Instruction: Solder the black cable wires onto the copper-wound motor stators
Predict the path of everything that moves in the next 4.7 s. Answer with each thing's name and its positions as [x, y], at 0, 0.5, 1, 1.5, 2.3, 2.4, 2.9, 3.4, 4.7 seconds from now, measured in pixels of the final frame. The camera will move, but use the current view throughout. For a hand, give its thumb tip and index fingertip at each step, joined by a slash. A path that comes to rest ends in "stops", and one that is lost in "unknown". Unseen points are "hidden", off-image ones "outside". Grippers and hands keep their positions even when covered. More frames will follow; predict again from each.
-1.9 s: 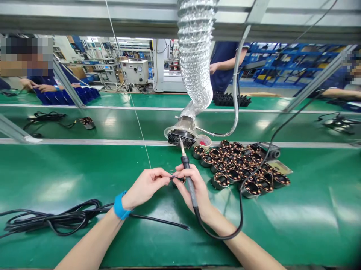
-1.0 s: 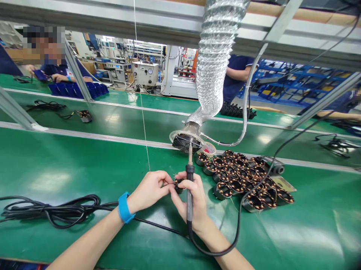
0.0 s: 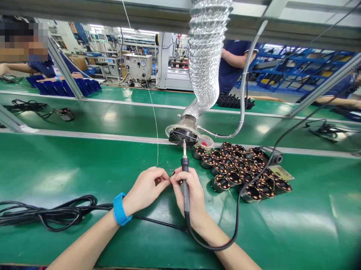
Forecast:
soldering iron: [186, 184] [184, 183] [209, 182] [205, 185] [204, 185] [205, 185] [208, 186] [205, 186] [183, 181]
thin silver solder wire: [153, 111] [144, 112] stops
left hand: [170, 181]/[169, 185] [172, 175]/[168, 181] [170, 169]/[167, 174] [170, 168]/[166, 173] [169, 168]/[166, 173] [169, 168]/[166, 173] [170, 167]/[166, 173] [170, 168]/[167, 173] [172, 172]/[168, 177]
right hand: [175, 181]/[174, 181] [177, 180]/[173, 179] [197, 173]/[190, 167] [193, 175]/[184, 174] [192, 176]/[184, 175] [194, 176]/[185, 174] [197, 176]/[188, 173] [193, 176]/[185, 172] [178, 176]/[173, 166]

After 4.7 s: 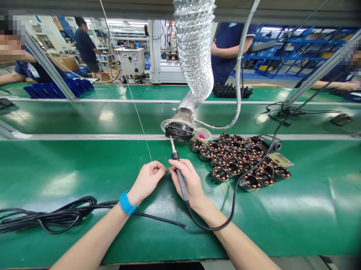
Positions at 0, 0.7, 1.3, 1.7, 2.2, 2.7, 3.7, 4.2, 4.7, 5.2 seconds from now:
soldering iron: [180, 175] [203, 183] [209, 179] [209, 180] [180, 174] [179, 177] [206, 191] stops
right hand: [175, 171]/[170, 161] [189, 174]/[182, 178] [193, 172]/[187, 174] [194, 172]/[186, 174] [175, 170]/[169, 159] [175, 173]/[167, 163] [191, 181]/[185, 183] [187, 184]/[180, 186] [191, 181]/[184, 182] [189, 183]/[183, 184]

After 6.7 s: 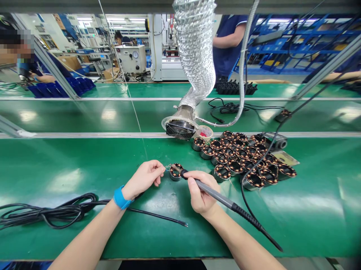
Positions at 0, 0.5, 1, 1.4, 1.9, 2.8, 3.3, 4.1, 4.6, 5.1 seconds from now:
soldering iron: [206, 189] [204, 188] [192, 184] [178, 176] [186, 172] [217, 188] [177, 181] [188, 175] stops
copper-wound motor stator: [176, 172] [176, 172] [176, 173] [172, 171] [163, 161] [155, 151] stops
copper-wound motor stator: [222, 173] [222, 173] [222, 173] [222, 173] [222, 173] [211, 176] [171, 175] [173, 176] [173, 176] [175, 178]
bundled black power cable: [62, 212] [61, 213] [61, 214] [74, 212] [78, 205] [63, 211] stops
thin silver solder wire: [134, 109] [130, 104] [129, 103] [127, 101] [128, 104] [136, 97] [125, 98] stops
left hand: [166, 169]/[164, 173] [169, 168]/[164, 173] [170, 166]/[169, 174] [171, 170]/[168, 180] [159, 154]/[158, 159] [161, 166]/[168, 170] [165, 169]/[161, 180] [169, 169]/[165, 176] [169, 173]/[165, 180] [171, 167]/[168, 176]
right hand: [192, 177]/[185, 177] [191, 177]/[184, 175] [181, 175]/[176, 167] [175, 176]/[167, 165] [180, 171]/[178, 158] [207, 183]/[206, 171] [173, 181]/[165, 170] [174, 191]/[178, 163] [180, 182]/[179, 162] [177, 185]/[176, 166]

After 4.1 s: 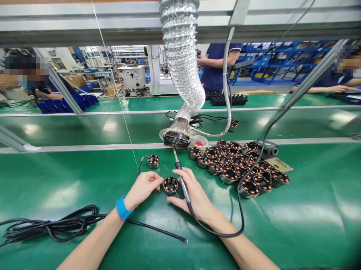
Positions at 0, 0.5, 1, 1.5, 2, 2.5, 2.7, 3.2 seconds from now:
thin silver solder wire: [123, 114] [125, 114] [125, 115] [127, 115] [128, 115] [127, 116] [128, 117] [132, 117]
left hand: [166, 178]/[162, 185] [166, 182]/[162, 190] [168, 176]/[165, 185] [165, 187]/[161, 193] [168, 178]/[168, 189] [167, 181]/[166, 190] [169, 180]/[169, 188] [168, 199]/[162, 203]
right hand: [171, 200]/[174, 172] [177, 191]/[175, 171] [173, 194]/[172, 175] stops

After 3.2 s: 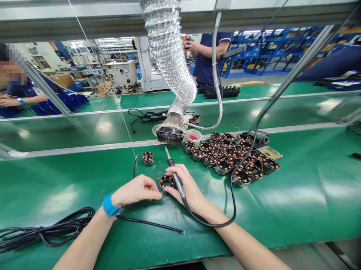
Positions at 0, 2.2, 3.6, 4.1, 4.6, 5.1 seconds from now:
soldering iron: [176, 178] [178, 176] [177, 172] [176, 176] [177, 174] [194, 178]
thin silver solder wire: [122, 114] hidden [109, 112] [113, 108] [117, 110] [118, 112]
right hand: [167, 188]/[167, 172] [168, 184]/[169, 169] [164, 174]/[167, 164] [167, 174]/[166, 168] [169, 171]/[168, 166] [180, 171]/[174, 174]

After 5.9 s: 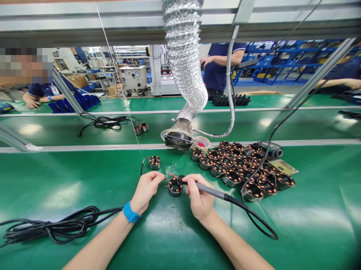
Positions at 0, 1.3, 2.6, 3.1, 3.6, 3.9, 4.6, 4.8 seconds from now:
soldering iron: [203, 187] [176, 179] [204, 188] stops
right hand: [189, 179]/[182, 181] [173, 177]/[166, 167] [189, 182]/[184, 184] stops

